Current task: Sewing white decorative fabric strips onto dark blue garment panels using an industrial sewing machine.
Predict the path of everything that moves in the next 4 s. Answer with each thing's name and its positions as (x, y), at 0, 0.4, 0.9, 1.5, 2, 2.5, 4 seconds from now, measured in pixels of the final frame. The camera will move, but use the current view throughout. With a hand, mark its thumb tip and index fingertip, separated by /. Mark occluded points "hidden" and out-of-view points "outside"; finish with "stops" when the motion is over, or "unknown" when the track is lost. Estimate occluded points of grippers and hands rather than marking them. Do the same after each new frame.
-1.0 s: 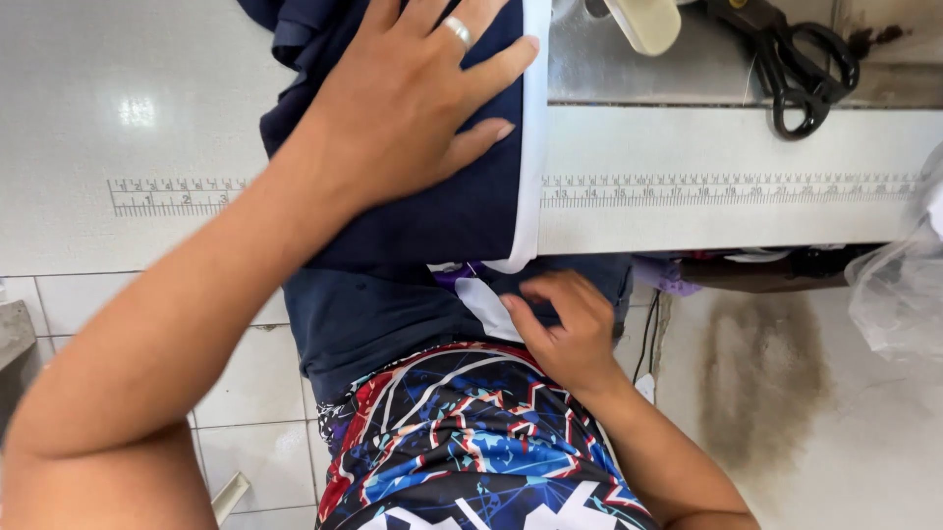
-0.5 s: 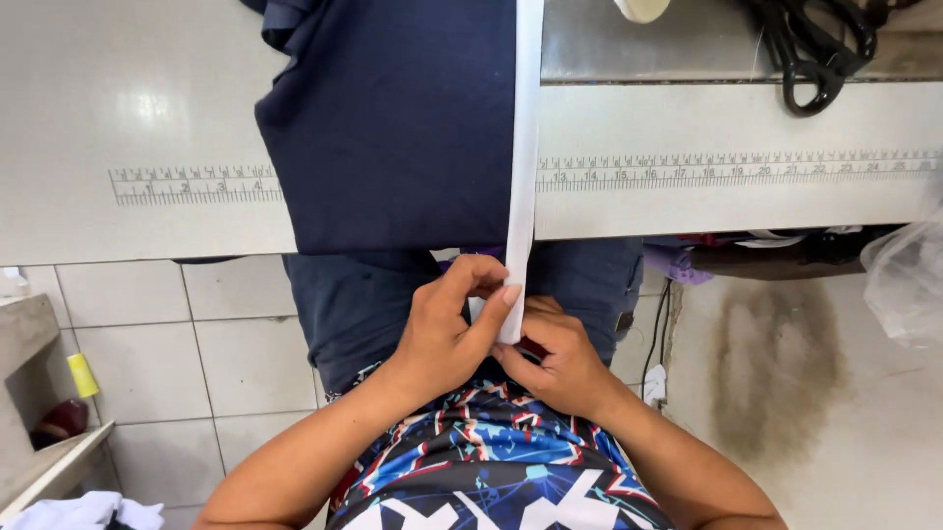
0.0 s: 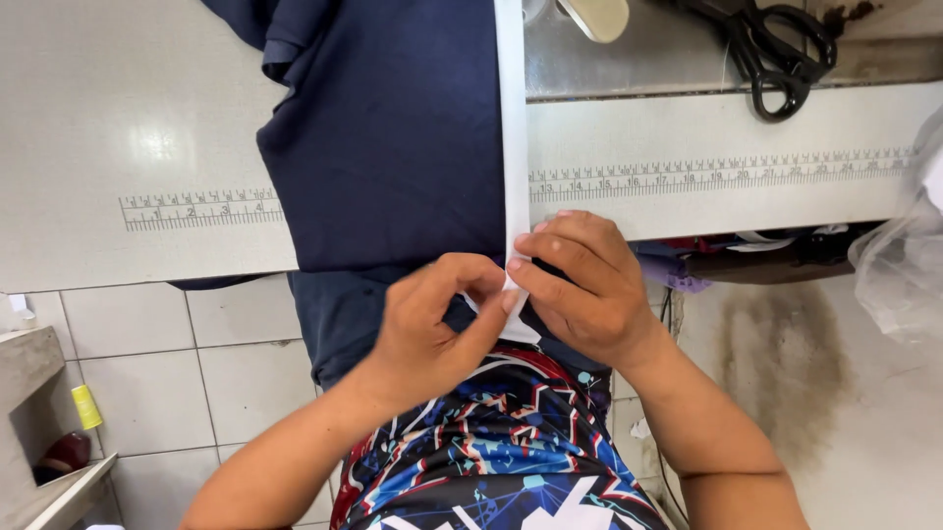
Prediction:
dark blue garment panel: (395, 140) (389, 142) (390, 138) (400, 120) (400, 122) (407, 146) (405, 144)
white fabric strip: (514, 169) (512, 159) (515, 149) (518, 134) (514, 127) (515, 145) (522, 172)
left hand: (515, 289)/(502, 277) (488, 233)/(511, 152) (498, 234)/(517, 202) (501, 195)/(515, 142) (493, 151)/(510, 93) (486, 128)/(507, 68) (497, 229)/(513, 148)
right hand: (515, 263)/(505, 268) (515, 262)/(509, 259) (523, 262)/(518, 263) (531, 195)/(520, 202) (530, 148)/(516, 159) (511, 291)/(526, 260) (530, 277)/(525, 278)

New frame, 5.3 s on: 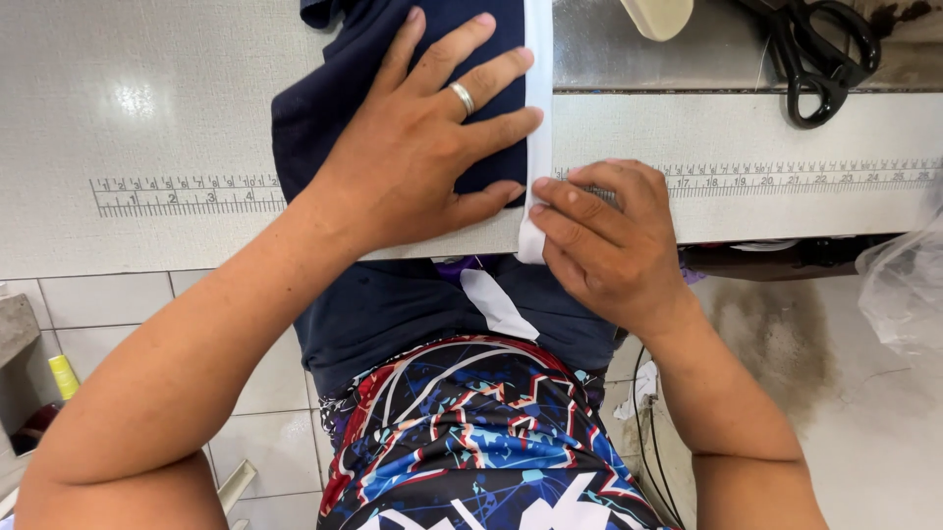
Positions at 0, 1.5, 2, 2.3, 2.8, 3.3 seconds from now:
dark blue garment panel: (405, 96) hidden hidden (301, 18) stops
white fabric strip: (538, 140) (533, 98) (532, 85) (531, 82) (520, 44) (527, 77)
black tailor's shears: (803, 44) (803, 44) (803, 44) (751, 32) (682, 15) (655, 18)
thin-handled dark scissors: hidden hidden hidden hidden (911, 29) (880, 19)
right hand: (541, 210)/(535, 214) (531, 74)/(543, 77) (539, 55)/(548, 73) unknown

